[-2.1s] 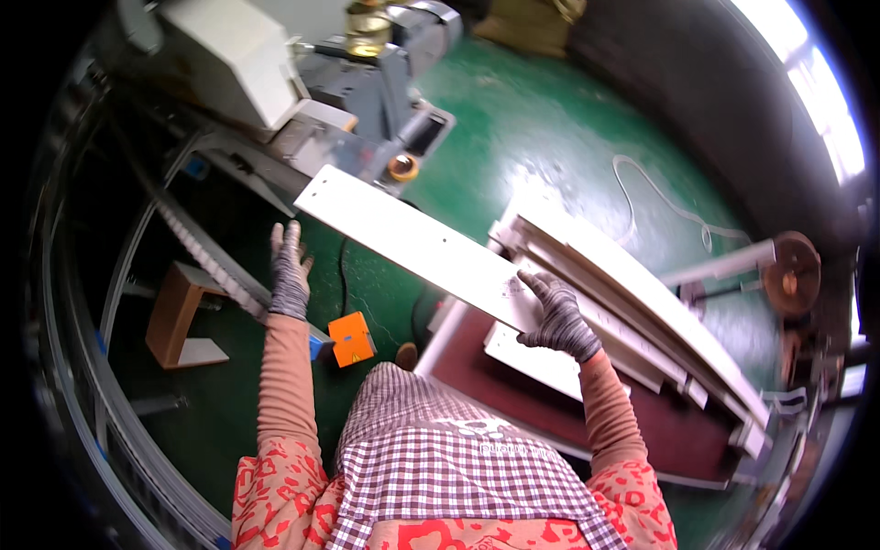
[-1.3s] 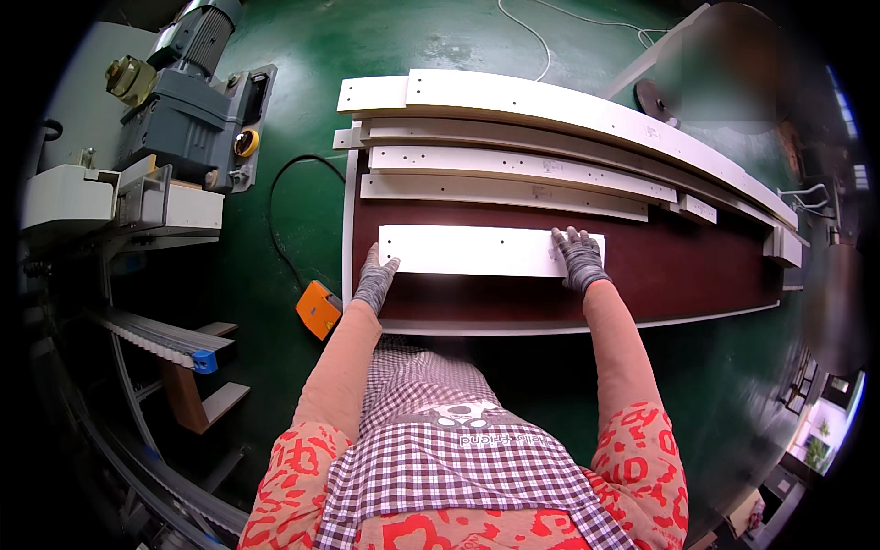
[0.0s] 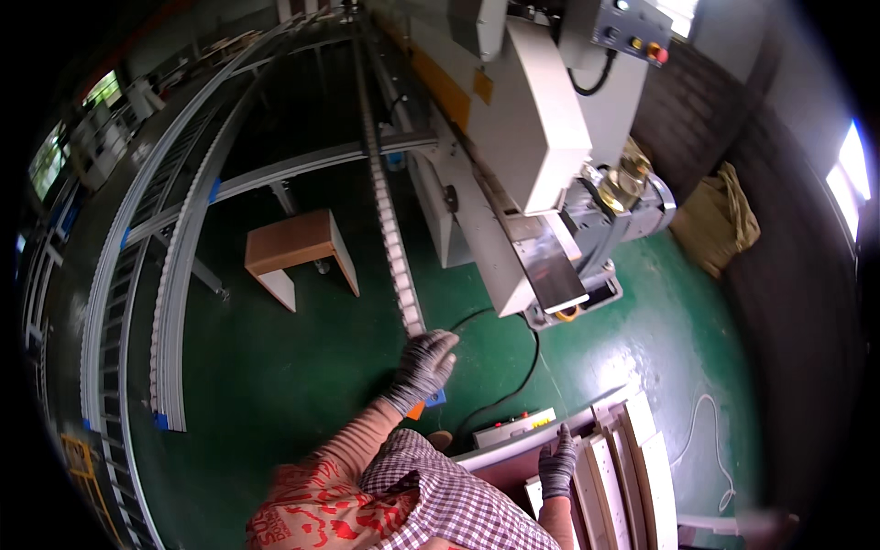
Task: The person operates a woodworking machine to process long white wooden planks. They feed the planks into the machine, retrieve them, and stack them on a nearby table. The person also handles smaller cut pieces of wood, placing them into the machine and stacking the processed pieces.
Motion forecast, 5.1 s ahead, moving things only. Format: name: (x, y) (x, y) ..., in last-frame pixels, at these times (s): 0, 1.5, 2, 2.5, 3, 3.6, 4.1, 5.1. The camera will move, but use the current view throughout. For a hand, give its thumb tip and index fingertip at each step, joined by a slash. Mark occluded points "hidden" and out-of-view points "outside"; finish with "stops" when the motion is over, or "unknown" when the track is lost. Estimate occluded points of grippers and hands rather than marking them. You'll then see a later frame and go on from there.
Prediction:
long white labeled plank: hidden (532, 222) (541, 241) (555, 268) (576, 393) (546, 534) (550, 529) (544, 496)
left hand: (451, 356)/(454, 339) (447, 374)/(455, 364) (443, 370)/(450, 362) (444, 358)/(451, 338) (484, 270)/(485, 280) (501, 419)/(504, 410) (501, 442)/(506, 432) (438, 345)/(438, 322)
right hand: (547, 445)/(565, 425) (532, 292)/(581, 258) (528, 282)/(572, 239) (562, 353)/(592, 306) (597, 525)/(633, 479) outside outside (562, 430)/(579, 406)

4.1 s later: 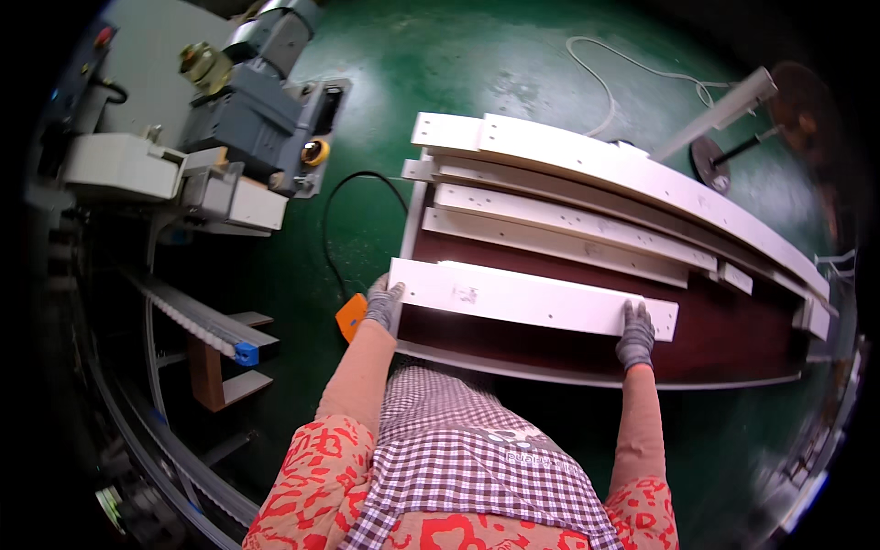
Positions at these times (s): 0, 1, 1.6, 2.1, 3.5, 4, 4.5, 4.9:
long white labeled plank: (533, 300) (483, 282) (483, 282) (483, 282) (483, 282) (483, 282) (483, 282) hidden
long white labeled plank: hidden hidden hidden hidden (158, 206) (179, 200) (260, 202) (490, 299)
left hand: (404, 283)/(401, 271) (238, 314)/(220, 306) (246, 313)/(234, 303) (244, 316)/(233, 305) (243, 320)/(234, 309) (245, 316)/(230, 303) (248, 218)/(270, 214) (356, 261)/(367, 258)
right hand: (627, 341)/(630, 301) (386, 235)/(366, 205) (289, 205)/(271, 171) (273, 207)/(259, 168) (236, 204)/(222, 143) (284, 206)/(264, 148) (466, 253)/(429, 180) (637, 361)/(629, 300)

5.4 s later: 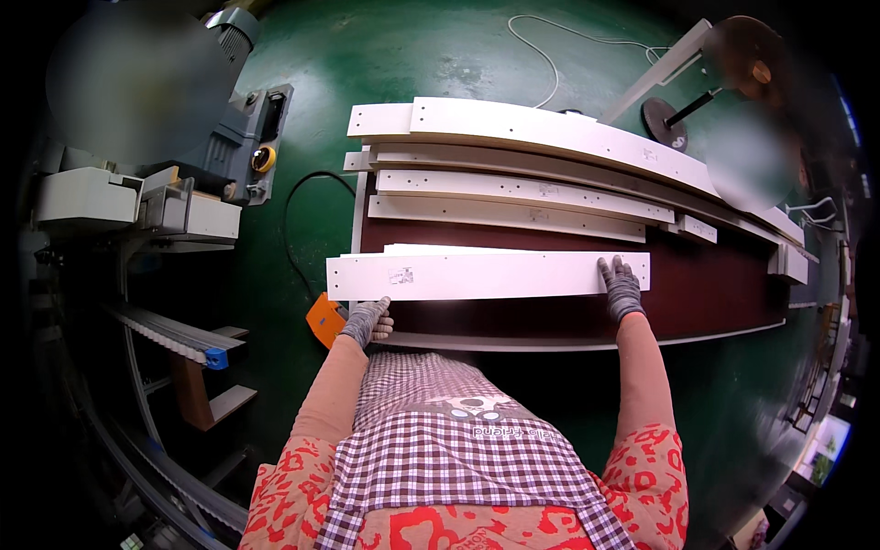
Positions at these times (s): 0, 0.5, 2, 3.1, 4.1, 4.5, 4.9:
long white labeled plank: (491, 276) (478, 273) (310, 303) (310, 303) hidden hidden hidden
long white labeled plank: hidden hidden (167, 187) (209, 192) (498, 273) (502, 270) (495, 257)
left hand: (386, 295)/(385, 311) (352, 273)/(348, 263) (211, 316)/(194, 311) (197, 295)/(181, 288) (345, 271)/(353, 283) (364, 272)/(369, 276) (387, 267)/(385, 269)
right hand: (616, 296)/(602, 260) (536, 300)/(530, 243) (243, 207)/(226, 162) (304, 215)/(275, 150) (625, 312)/(619, 263) (583, 307)/(581, 248) (579, 297)/(575, 242)

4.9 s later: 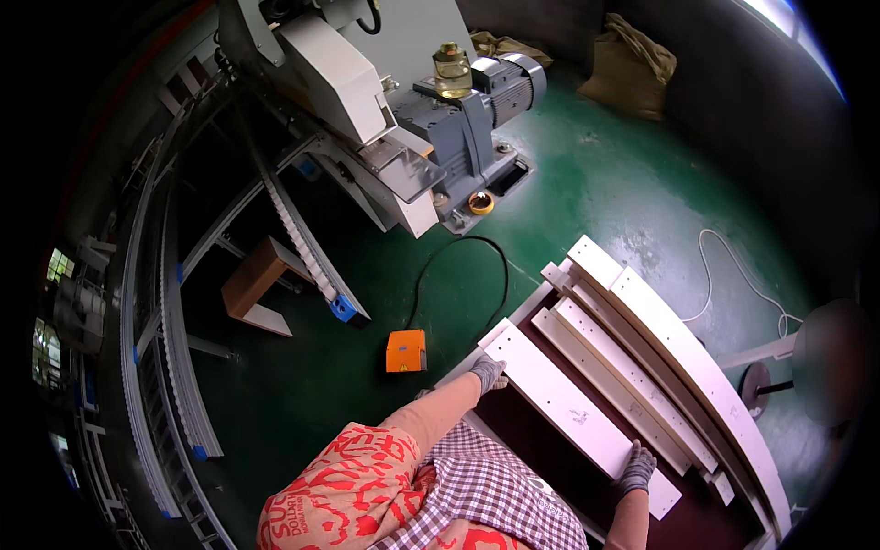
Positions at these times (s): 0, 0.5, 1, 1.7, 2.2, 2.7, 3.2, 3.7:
long white labeled plank: (580, 414) (564, 382) stops
left hand: (505, 361)/(500, 361) (429, 312)/(430, 300) (365, 277)/(358, 262) (368, 284)/(365, 270) stops
right hand: (609, 483)/(638, 442) (572, 414)/(611, 374) (497, 285)/(511, 237) (461, 236)/(473, 195) (458, 231)/(470, 189) unknown

